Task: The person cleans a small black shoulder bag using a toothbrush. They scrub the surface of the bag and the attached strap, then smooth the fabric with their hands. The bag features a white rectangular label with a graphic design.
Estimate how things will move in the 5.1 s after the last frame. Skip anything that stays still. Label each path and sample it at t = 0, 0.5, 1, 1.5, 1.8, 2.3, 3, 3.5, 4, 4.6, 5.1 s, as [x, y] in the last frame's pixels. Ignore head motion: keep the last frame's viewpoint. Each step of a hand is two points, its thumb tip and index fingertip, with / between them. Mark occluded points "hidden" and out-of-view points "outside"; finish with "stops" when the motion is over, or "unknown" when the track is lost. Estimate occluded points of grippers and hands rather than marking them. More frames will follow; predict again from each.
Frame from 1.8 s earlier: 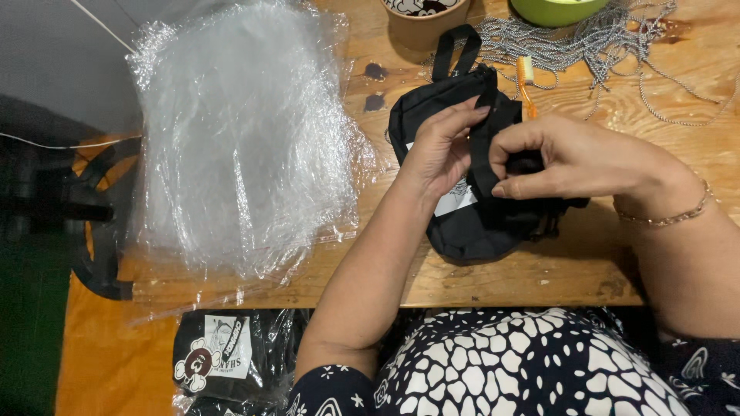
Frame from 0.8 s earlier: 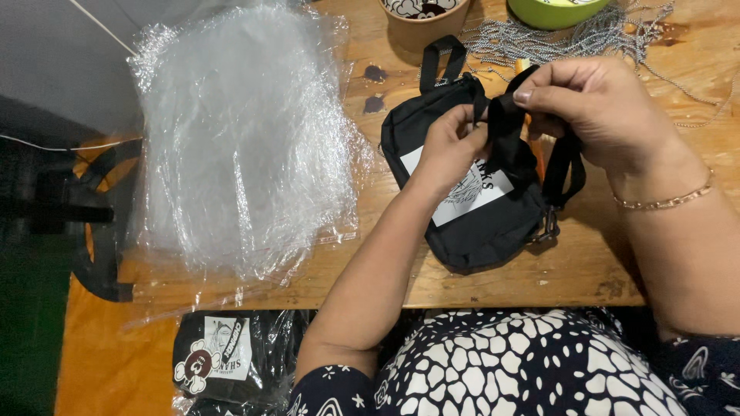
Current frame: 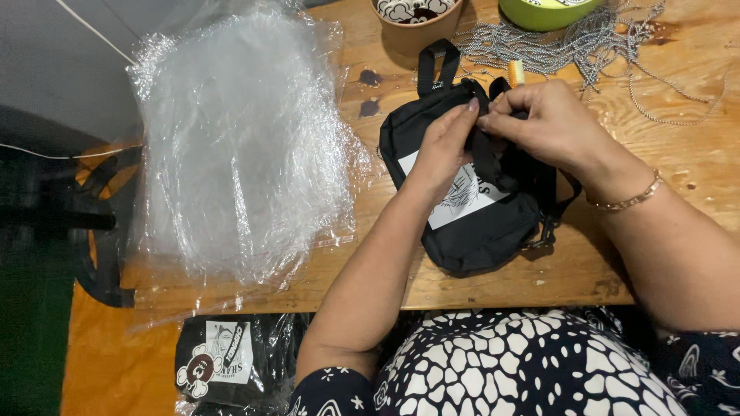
left hand: [475, 104]/[489, 116] [493, 124]/[486, 130] [485, 137]/[487, 125] [490, 125]/[495, 114] [468, 108]/[470, 105] [464, 111]/[469, 105] [489, 126]/[490, 117] [478, 122]/[483, 122] [475, 113]/[480, 113] [485, 116]/[488, 118] [474, 125]/[485, 114]
right hand: [482, 118]/[503, 134] [485, 107]/[498, 120] [477, 116]/[487, 125] [496, 127]/[492, 119] [524, 98]/[518, 88] [523, 80]/[518, 65] [510, 83]/[504, 72] [489, 120]/[485, 100] [504, 97]/[500, 106] [491, 108]/[490, 110] [483, 122]/[489, 123]

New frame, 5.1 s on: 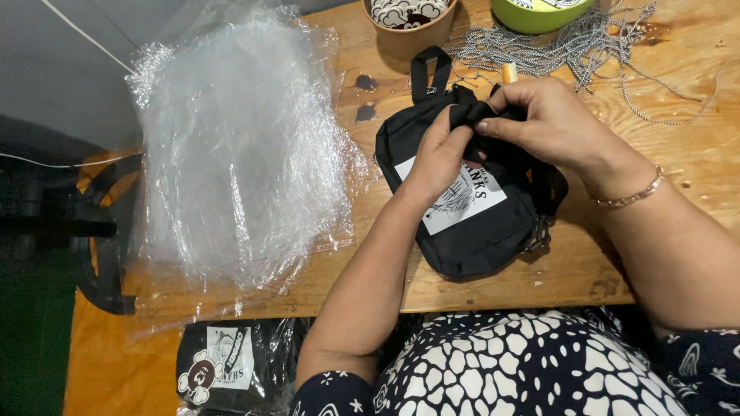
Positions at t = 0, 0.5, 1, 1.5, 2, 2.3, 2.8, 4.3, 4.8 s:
left hand: [470, 128]/[480, 117] [483, 131]/[485, 116] [488, 131]/[486, 118] [484, 133]/[481, 119] [484, 135]/[473, 131] [483, 136]/[471, 135] [483, 131]/[477, 122] [488, 135]/[485, 123] [511, 155]/[508, 127]
right hand: [479, 125]/[484, 125] [483, 119]/[492, 121] [483, 120]/[493, 123] [481, 122]/[497, 127] [481, 123]/[497, 126] [480, 124]/[495, 127] [478, 117]/[492, 120] [496, 149]/[475, 149] [492, 103]/[484, 87]

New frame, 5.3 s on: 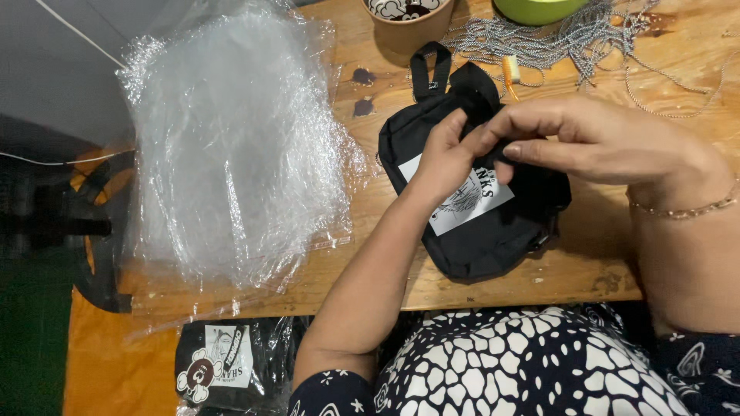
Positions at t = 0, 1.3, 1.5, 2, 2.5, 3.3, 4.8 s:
small black shoulder bag with white label: [466, 187] [463, 183] [463, 189] [467, 193] [474, 184] [485, 171] [465, 160]
left hand: [487, 128]/[471, 134] [496, 125]/[500, 120] [498, 137]/[486, 150] [504, 154]/[492, 165] [484, 155]/[477, 150] [526, 170]/[509, 149] [386, 127]/[387, 91]
right hand: [509, 144]/[478, 150] [504, 75]/[489, 54] [477, 108]/[471, 84] [473, 122]/[474, 115] [498, 95]/[499, 80] [506, 83]/[506, 74] [521, 71]/[520, 63]

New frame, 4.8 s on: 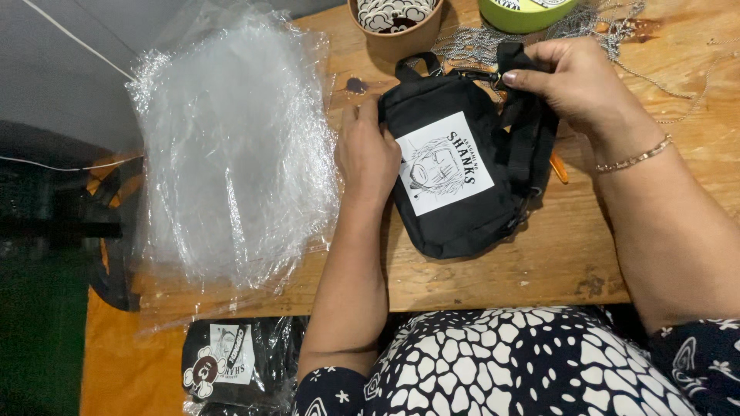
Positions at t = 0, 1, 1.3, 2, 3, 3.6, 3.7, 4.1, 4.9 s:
left hand: [377, 134]/[378, 100] [507, 176]/[481, 145] [515, 179]/[478, 145] [473, 163]/[461, 153] [461, 153]/[450, 132] [474, 159]/[461, 135] [475, 159]/[460, 135] [471, 145]/[453, 127] [459, 128]/[442, 111]
right hand: [505, 80]/[505, 71] [486, 85]/[485, 82] [484, 92]/[483, 92] [509, 79]/[512, 74] [471, 138]/[466, 86] [479, 119]/[464, 100] [475, 119]/[467, 110] [467, 141]/[467, 151] [465, 152]/[458, 146]

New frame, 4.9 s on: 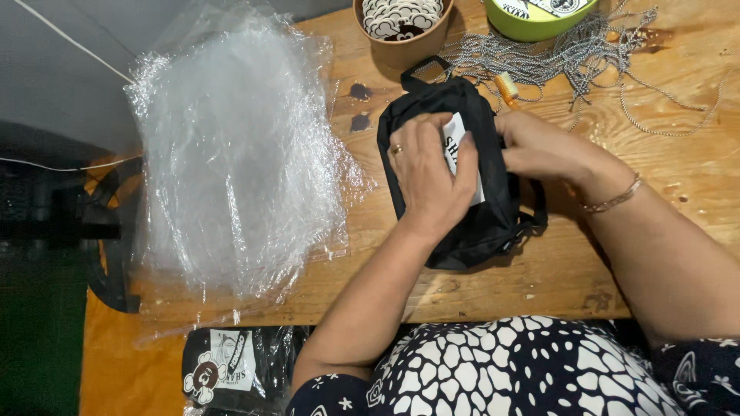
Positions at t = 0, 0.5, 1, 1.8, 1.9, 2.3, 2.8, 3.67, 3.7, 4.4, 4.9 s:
small black shoulder bag with white label: [452, 173] [448, 170] [442, 171] [444, 173] [445, 172] [445, 172] [443, 172] [441, 167] stops
left hand: [468, 138]/[451, 121] [464, 135]/[443, 102] [466, 136]/[436, 96] [485, 149]/[460, 101] [482, 149]/[456, 101] [478, 162]/[463, 108] [476, 160]/[461, 111] [462, 136]/[445, 103] [462, 136]/[445, 103] [463, 134]/[445, 103] [468, 139]/[451, 100]
right hand: [472, 161]/[465, 154] [465, 155]/[454, 161] [460, 109]/[442, 126] [477, 109]/[487, 140] [482, 120]/[516, 159] [480, 144]/[493, 155] [477, 159]/[496, 158] [512, 175]/[514, 173] [514, 177]/[517, 173] [498, 168]/[512, 170] [487, 155]/[506, 169]

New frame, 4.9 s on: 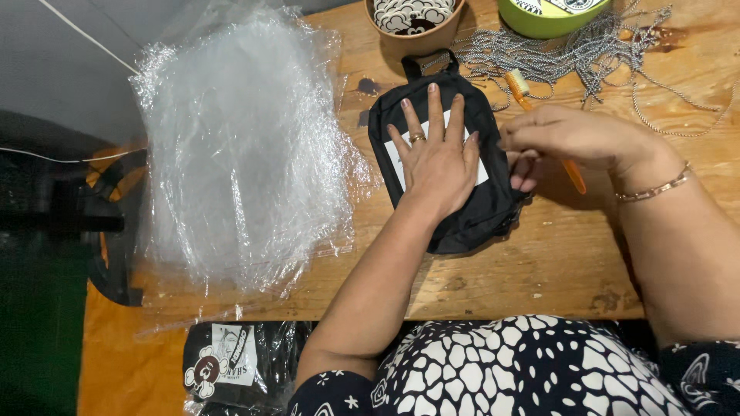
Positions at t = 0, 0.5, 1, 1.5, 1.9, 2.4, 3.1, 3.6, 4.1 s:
left hand: [476, 136]/[459, 97] [457, 138]/[429, 105] [462, 142]/[450, 108] [465, 141]/[452, 102] [487, 145]/[469, 97] [488, 145]/[480, 91] [484, 152]/[476, 86] [487, 160]/[483, 106] [490, 166]/[483, 111]
right hand: [495, 153]/[514, 168] [477, 169]/[495, 137] [472, 150]/[479, 123] [473, 143]/[476, 122] [485, 117]/[478, 119] [476, 127]/[479, 106] [488, 147]/[480, 124] [490, 143]/[492, 127] [493, 144]/[500, 134]

